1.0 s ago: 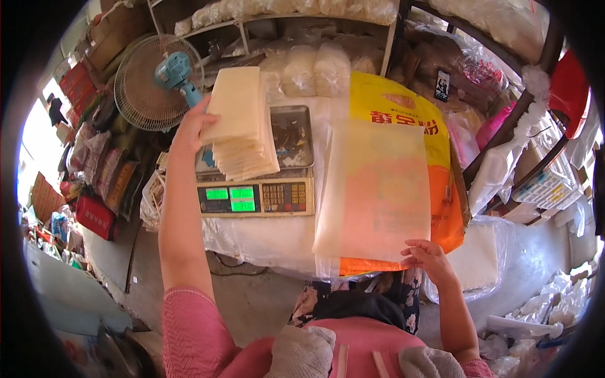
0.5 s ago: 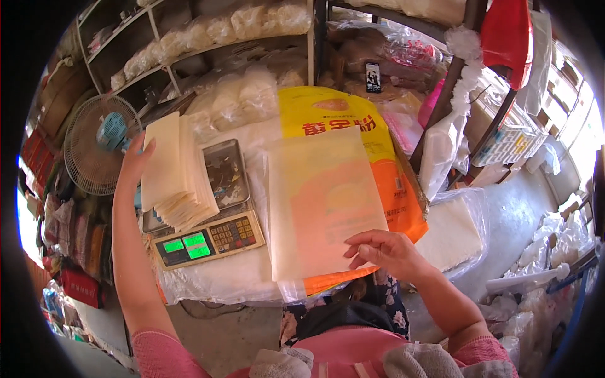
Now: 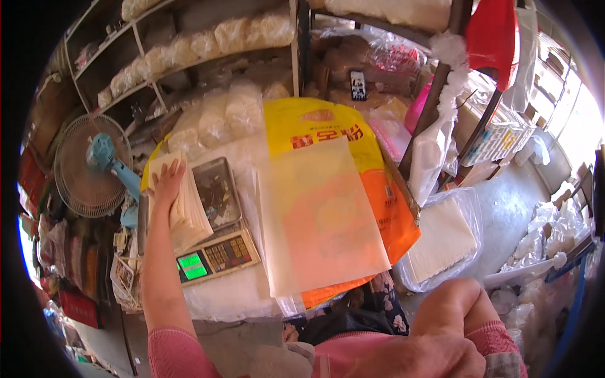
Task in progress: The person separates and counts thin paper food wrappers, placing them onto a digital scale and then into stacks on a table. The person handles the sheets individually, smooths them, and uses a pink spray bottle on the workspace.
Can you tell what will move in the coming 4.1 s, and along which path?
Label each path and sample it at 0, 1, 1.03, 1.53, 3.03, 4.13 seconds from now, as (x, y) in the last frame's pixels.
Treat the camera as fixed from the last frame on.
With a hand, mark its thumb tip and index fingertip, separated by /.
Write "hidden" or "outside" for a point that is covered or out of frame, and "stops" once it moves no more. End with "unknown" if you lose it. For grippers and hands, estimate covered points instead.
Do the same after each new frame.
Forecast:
pink spray bottle: (418, 109) (440, 116) (441, 117) (504, 173) (417, 215) (443, 237)
left hand: (184, 170)/(177, 159) (181, 171)/(175, 162) (181, 171)/(175, 162) (184, 166)/(177, 154) (310, 326)/(312, 327) (310, 325)/(313, 326)
right hand: outside (445, 100)/(441, 99) (447, 100)/(443, 99) (528, 133)/(522, 143) (421, 160)/(426, 190) (490, 178)/(474, 216)

